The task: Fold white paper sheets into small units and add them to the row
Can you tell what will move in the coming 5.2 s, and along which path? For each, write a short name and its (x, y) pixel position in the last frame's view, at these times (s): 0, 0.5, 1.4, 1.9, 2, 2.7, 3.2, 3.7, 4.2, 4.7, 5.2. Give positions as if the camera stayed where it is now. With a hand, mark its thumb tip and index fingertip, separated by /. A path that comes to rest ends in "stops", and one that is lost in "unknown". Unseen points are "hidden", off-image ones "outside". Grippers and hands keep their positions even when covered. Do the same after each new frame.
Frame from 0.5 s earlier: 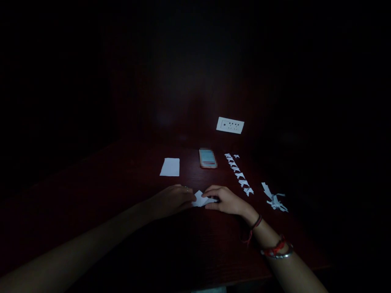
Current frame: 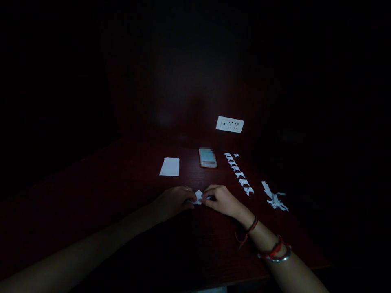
left hand: (194, 206)/(197, 204) (194, 202)/(196, 203) (190, 198)/(195, 195) (189, 196)/(194, 188) (186, 193)/(192, 182) (189, 193)/(188, 179) (189, 195)/(191, 189) (193, 196)/(192, 178) (191, 197)/(192, 178) (191, 196)/(195, 176) (193, 196)/(201, 178)
right hand: (203, 202)/(201, 200) (209, 192)/(209, 197) (205, 205)/(200, 197) (203, 206)/(196, 188) (202, 206)/(196, 188) (195, 208)/(203, 194) (200, 204)/(201, 194) (200, 206)/(198, 189) (201, 202)/(200, 189) (204, 198)/(201, 183) (205, 196)/(201, 179)

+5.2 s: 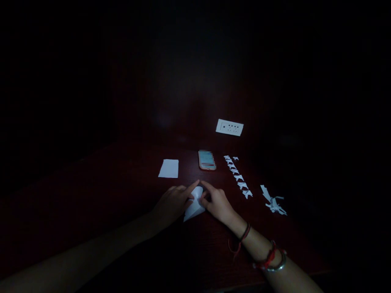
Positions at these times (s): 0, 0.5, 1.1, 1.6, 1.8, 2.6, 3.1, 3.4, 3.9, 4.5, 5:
left hand: (190, 200)/(199, 182) (191, 200)/(200, 185) (190, 204)/(199, 186) (190, 192)/(193, 193) (193, 197)/(193, 203) (197, 193)/(196, 194) (196, 192)/(195, 194) (196, 193)/(195, 195) (198, 196)/(195, 195) stops
right hand: (203, 199)/(199, 182) (202, 197)/(200, 192) (205, 196)/(199, 195) (202, 201)/(197, 198) (202, 200)/(198, 200) (201, 193)/(198, 194) (200, 193)/(198, 194) (201, 193)/(198, 194) (203, 189)/(201, 192) (203, 192)/(200, 189) (200, 196)/(198, 196)

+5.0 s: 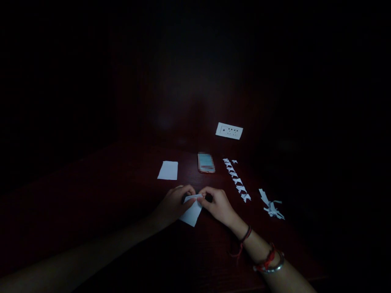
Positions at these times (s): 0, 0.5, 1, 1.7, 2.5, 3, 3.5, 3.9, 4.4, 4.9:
creased white paper sheet: (192, 211) (193, 213) (190, 213) (194, 210) (194, 212) (194, 211) (190, 212) (189, 210) (183, 198) (194, 200)
left hand: (195, 198)/(195, 198) (194, 199)/(195, 200) (192, 197)/(193, 200) (191, 199)/(191, 201) (192, 201)/(191, 204) (190, 200)/(190, 203) (194, 196)/(195, 198) (192, 192)/(194, 195) (183, 184)/(183, 187) (186, 188)/(185, 191)
right hand: (200, 199)/(198, 199) (201, 196)/(201, 200) (200, 196)/(199, 199) (200, 201)/(198, 199) (203, 198)/(199, 198) (202, 200)/(200, 199) (199, 199)/(197, 199) (201, 198)/(199, 199) (210, 194)/(209, 195) (202, 198)/(202, 198)

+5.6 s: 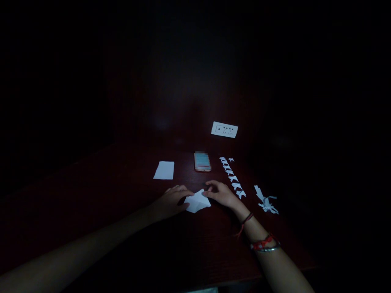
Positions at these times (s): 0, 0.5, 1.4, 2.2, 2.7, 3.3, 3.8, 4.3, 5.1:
creased white paper sheet: (197, 202) (191, 196) (191, 193) (191, 195) (189, 194) (190, 199) (190, 201) (195, 195) (194, 197)
left hand: (189, 203)/(195, 196) (186, 200)/(185, 195) (187, 198)/(186, 192) (187, 198)/(185, 194) (188, 199)/(191, 180) (188, 199)/(192, 193) (188, 193)/(188, 197) (190, 191)/(193, 191) (193, 193)/(193, 191)
right hand: (204, 194)/(205, 185) (203, 199)/(202, 200) (199, 198)/(197, 202) (200, 201)/(192, 200) (199, 202)/(191, 200) (198, 201)/(194, 205) (199, 199)/(193, 201) (199, 193)/(198, 196) (200, 191)/(197, 193)

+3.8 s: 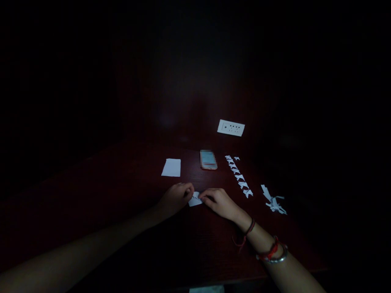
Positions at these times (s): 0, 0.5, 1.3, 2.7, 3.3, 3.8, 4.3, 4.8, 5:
left hand: (193, 192)/(193, 195) (195, 190)/(198, 190) (198, 192)/(198, 190) (198, 195)/(199, 198) (195, 196)/(196, 198) (196, 198)/(196, 200) (195, 200)/(195, 200) (195, 204)/(199, 206) (192, 207)/(200, 206)
right hand: (204, 198)/(199, 200) (204, 192)/(203, 195) (205, 190)/(202, 192) (204, 193)/(203, 196) (202, 197)/(200, 196) (203, 196)/(201, 200) (204, 194)/(203, 198) (205, 203)/(200, 203) (207, 207)/(199, 205)

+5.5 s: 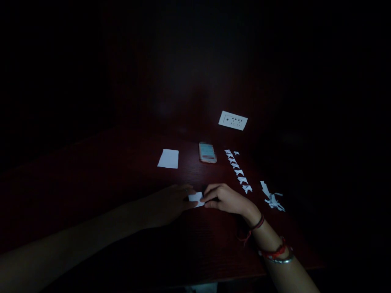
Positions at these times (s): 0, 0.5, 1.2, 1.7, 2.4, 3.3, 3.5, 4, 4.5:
left hand: (183, 208)/(201, 204) (181, 209)/(200, 203) (185, 208)/(201, 204) (184, 207)/(201, 203) (182, 209)/(203, 202) (185, 206)/(203, 200) (183, 205)/(202, 199) (186, 202)/(200, 199) (185, 200)/(201, 198)
right hand: (206, 206)/(199, 204) (206, 204)/(200, 202) (207, 195)/(205, 198) (205, 194)/(206, 197) (207, 193)/(205, 195) (209, 199)/(198, 199) (210, 199)/(197, 199) (213, 200)/(204, 203) (209, 199)/(201, 199)

